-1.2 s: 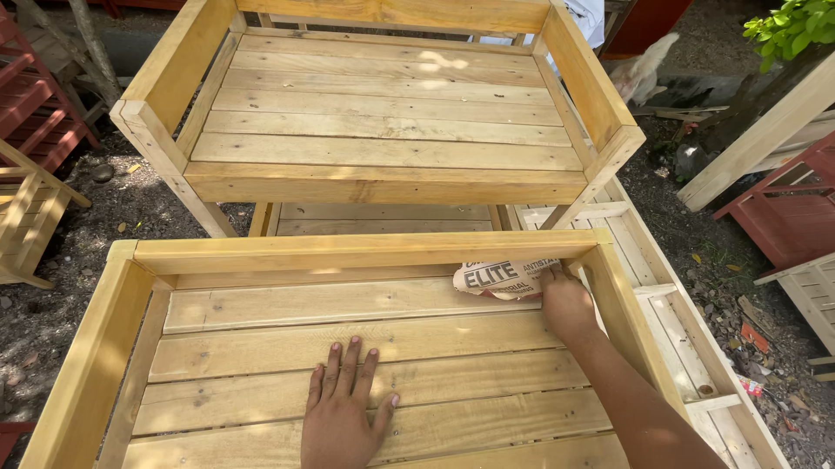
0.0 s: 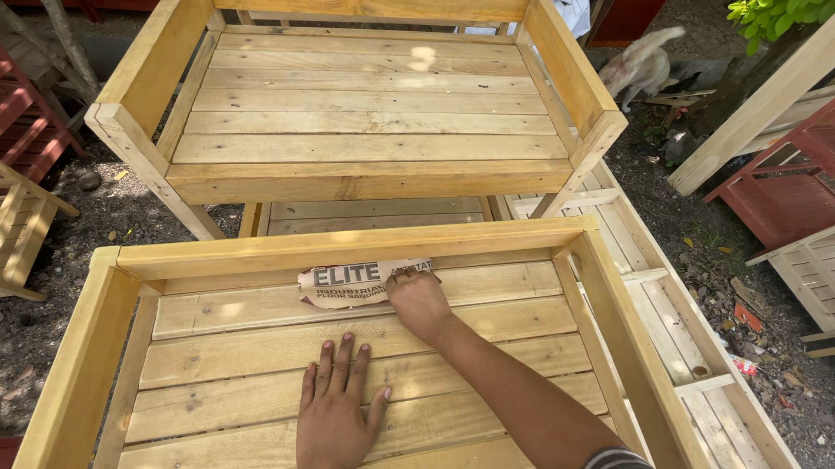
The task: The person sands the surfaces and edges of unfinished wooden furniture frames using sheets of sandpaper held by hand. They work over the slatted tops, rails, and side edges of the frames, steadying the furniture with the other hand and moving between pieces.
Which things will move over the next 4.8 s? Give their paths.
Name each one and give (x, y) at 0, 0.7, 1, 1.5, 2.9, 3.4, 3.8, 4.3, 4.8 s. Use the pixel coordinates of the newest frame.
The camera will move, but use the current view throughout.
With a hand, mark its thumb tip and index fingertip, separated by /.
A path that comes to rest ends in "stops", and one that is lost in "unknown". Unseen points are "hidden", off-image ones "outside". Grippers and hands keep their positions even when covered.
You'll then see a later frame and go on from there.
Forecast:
printed sandpaper sheet: (365, 283) (380, 274) (382, 276) (532, 320) (556, 300) (543, 316) (551, 308) (546, 303) (433, 386)
left hand: (383, 387)/(363, 339) (386, 386)/(364, 339) (384, 385)/(362, 339) (381, 386)/(362, 340) (384, 385)/(363, 340) (386, 385)/(363, 340) (386, 383)/(362, 341) (381, 389)/(359, 344) (406, 420)/(425, 367)
right hand: (409, 298)/(403, 289) (407, 295)/(404, 288) (365, 302)/(366, 263) (509, 339)/(519, 304) (516, 289)/(526, 271) (506, 307)/(517, 288) (510, 291)/(523, 273) (502, 279)/(511, 262) (457, 373)/(453, 370)

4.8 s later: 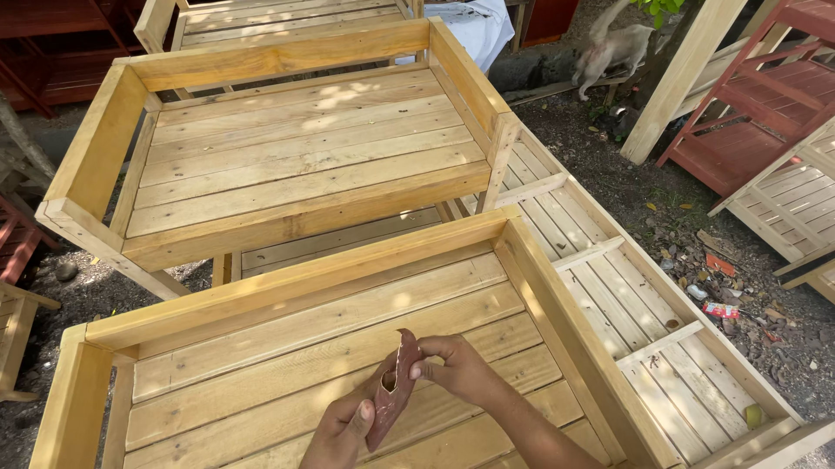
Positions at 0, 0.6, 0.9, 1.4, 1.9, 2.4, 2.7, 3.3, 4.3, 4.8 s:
printed sandpaper sheet: (393, 387) (287, 347) (316, 340) (306, 332) (351, 311) (346, 311) (432, 266) (430, 284) (293, 325) (320, 328)
left hand: (365, 420)/(388, 372) (334, 360)/(341, 323) (370, 352)/(374, 329) (359, 345)/(371, 327) (399, 332)/(412, 317) (394, 329)/(405, 317) (462, 293)/(469, 284) (462, 309)/(471, 297) (349, 340)/(350, 315) (369, 347)/(378, 327)
right hand: (411, 370)/(410, 369) (490, 304)/(506, 280) (489, 304)/(506, 279) (492, 302)/(507, 280) (502, 302)/(522, 277) (498, 302)/(518, 278) (500, 303)/(517, 280) (505, 305)/(527, 275) (478, 310)/(498, 275) (477, 310)/(514, 268)

